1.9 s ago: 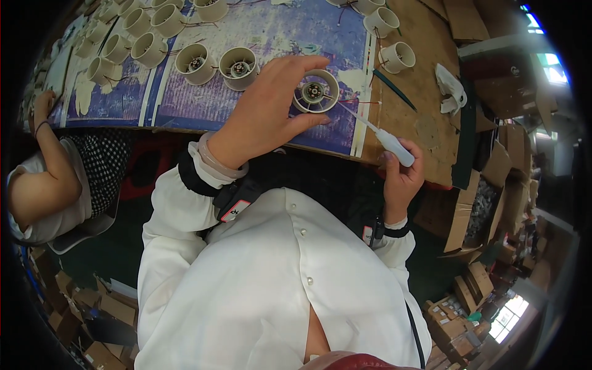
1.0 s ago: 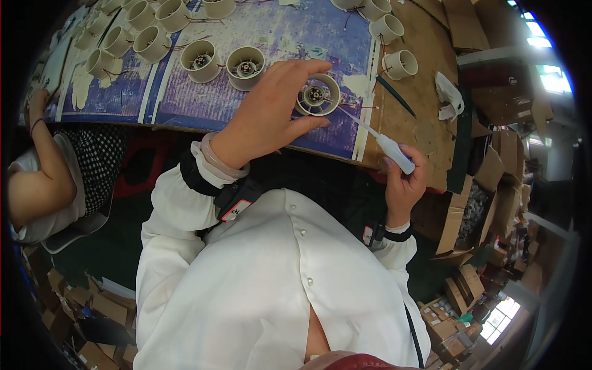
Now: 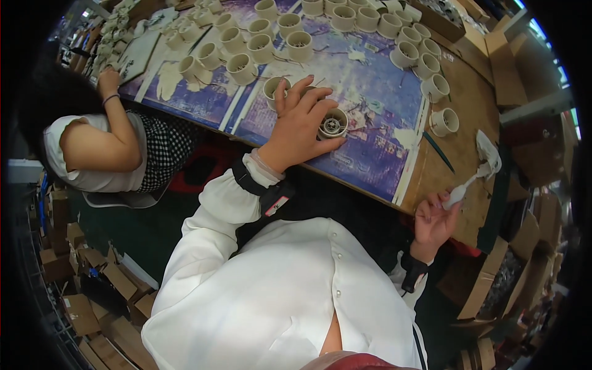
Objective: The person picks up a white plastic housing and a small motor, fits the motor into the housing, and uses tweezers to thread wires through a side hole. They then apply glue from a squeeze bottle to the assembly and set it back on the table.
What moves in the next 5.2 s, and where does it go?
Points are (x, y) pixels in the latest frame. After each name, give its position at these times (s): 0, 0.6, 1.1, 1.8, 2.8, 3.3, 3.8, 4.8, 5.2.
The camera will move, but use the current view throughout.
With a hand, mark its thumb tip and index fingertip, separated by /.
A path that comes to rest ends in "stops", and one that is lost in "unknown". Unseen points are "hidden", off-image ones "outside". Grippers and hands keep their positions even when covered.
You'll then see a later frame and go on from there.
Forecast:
white plastic housing with motor: (332, 124) (282, 94) (302, 79) stops
white glue squeeze bottle: (456, 195) (468, 189) (472, 198) stops
white plastic housing with motor: hidden hidden hidden hidden hidden hidden (362, 93) (356, 128) (357, 141)
white plastic housing with motor: hidden hidden hidden hidden hidden hidden (382, 110) (403, 131) (406, 132)
left hand: (338, 140)/(334, 107) (297, 110)/(287, 80) (281, 78)/(271, 46) (343, 113)/(347, 83) (322, 0)/outside (338, 21)/(332, 16) (389, 82)/(378, 74) (356, 148)/(359, 107) (354, 155)/(364, 121)
right hand: (460, 203)/(452, 188) (461, 197)/(460, 182) (466, 203)/(466, 190) (471, 206)/(481, 207) (425, 118)/(449, 104) (422, 118)/(444, 103) (424, 118)/(444, 97) (395, 137)/(400, 128) (385, 154)/(391, 137)

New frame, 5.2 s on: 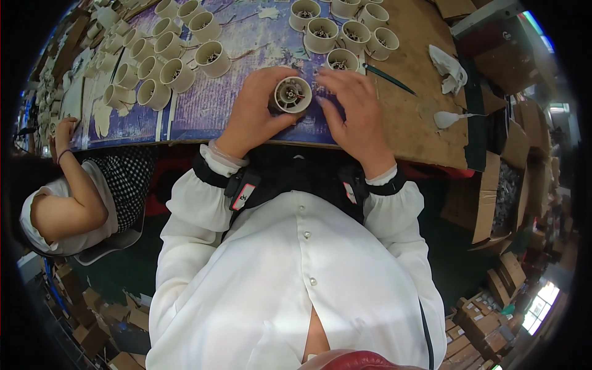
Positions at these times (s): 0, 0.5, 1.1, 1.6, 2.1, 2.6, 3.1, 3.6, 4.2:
white plastic housing with motor: (292, 95) (285, 98) (288, 90) (289, 88) (295, 95) (298, 100) (277, 86) (281, 90) (282, 89)
left hand: (295, 112)/(292, 73) (299, 124)/(296, 79) (287, 88)/(297, 77) (283, 83)/(296, 78) (306, 122)/(296, 71) (306, 124)/(296, 78) (292, 105)/(279, 68) (290, 101)/(283, 73) (281, 87)/(290, 76)
right hand: (326, 98)/(324, 77) (327, 108)/(325, 104) (329, 100)/(330, 93) (330, 97)/(330, 90) (322, 109)/(324, 99) (325, 105)/(326, 102) (324, 106)/(329, 99) (315, 105)/(314, 99) (313, 112)/(308, 100)

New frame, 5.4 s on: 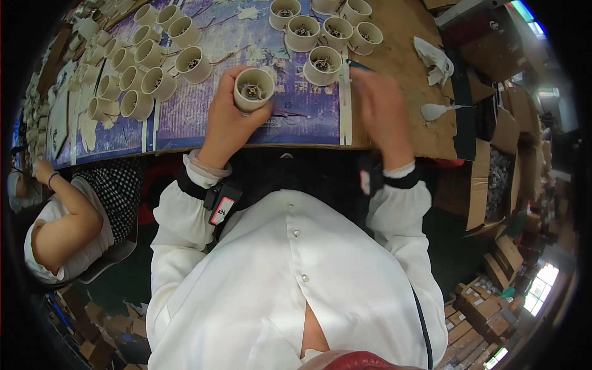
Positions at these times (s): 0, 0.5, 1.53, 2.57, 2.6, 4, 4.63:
dark green tweezers: (361, 67) (367, 80) (375, 105) (287, 141) (293, 138) (305, 96) (283, 128)
white plastic housing with motor: (253, 90) (265, 101) (259, 97) (249, 88) (249, 88) (257, 90) (249, 101)
left hand: (270, 105)/(254, 73) (269, 116)/(263, 82) (269, 110)/(259, 80) (290, 120)/(285, 116) (288, 120)/(284, 116) (264, 110)/(249, 65) (266, 109)/(243, 81)
right hand: (360, 87)/(354, 74) (384, 98)/(380, 86) (362, 108)/(359, 101) (295, 132)/(281, 119) (297, 127)/(283, 116) (295, 110)/(299, 91) (293, 126)/(283, 118)

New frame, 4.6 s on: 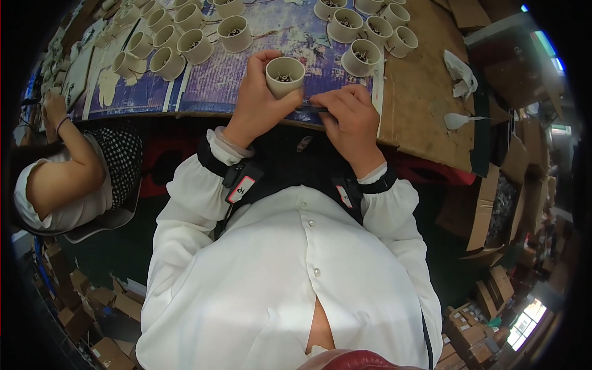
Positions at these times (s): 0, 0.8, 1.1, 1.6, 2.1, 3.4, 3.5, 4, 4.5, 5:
dark green tweezers: (314, 109) (370, 101) (378, 94) (357, 81) (349, 81) (343, 72) (344, 73) (348, 77) (347, 79) (351, 81)
white plastic housing with motor: (285, 78) (302, 88) (304, 89) (305, 86) hidden (304, 85) stops
left hand: (301, 89)/(282, 58) (305, 98)/(305, 64) (308, 104)/(309, 68) (310, 105)/(303, 63) unknown
right hand: (324, 111)/(317, 99) (352, 102)/(348, 92) (367, 90)/(361, 82) (343, 82)/(350, 71) (331, 84)/(335, 77) (317, 81)/(324, 75) (316, 81)/(323, 76) (319, 82)/(325, 78) (322, 83)/(326, 78) (323, 84)/(328, 77)

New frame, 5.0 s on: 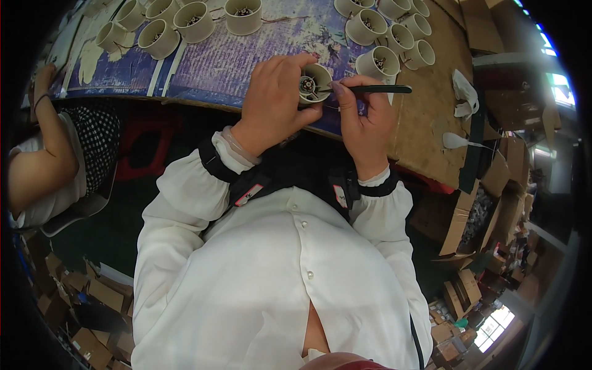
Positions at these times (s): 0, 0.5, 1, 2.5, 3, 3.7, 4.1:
dark green tweezers: (366, 89) (358, 90) (363, 90) hidden (362, 90) (359, 89) (410, 95)

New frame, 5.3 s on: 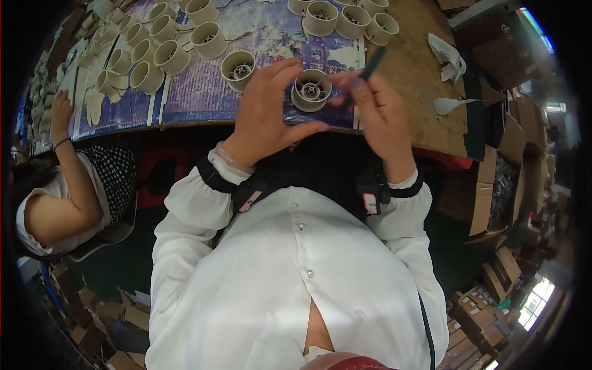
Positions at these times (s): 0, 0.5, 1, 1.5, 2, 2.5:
dark green tweezers: (364, 74) (370, 82) (378, 92) (348, 67) (353, 85) (347, 100)
white plastic housing with motor: (311, 90) (310, 95) (300, 84) (303, 84) (298, 88) (307, 99)
left hand: (316, 116)/(302, 66) (320, 111)/(309, 68) (300, 82)/(306, 64) (291, 76)/(310, 71) (307, 102)/(307, 60) (311, 121)/(313, 73)
right hand: (347, 81)/(332, 87) (355, 83)/(355, 80) (358, 84)/(366, 71) (329, 72)/(331, 63) (339, 90)/(339, 82) (336, 107)/(335, 100)

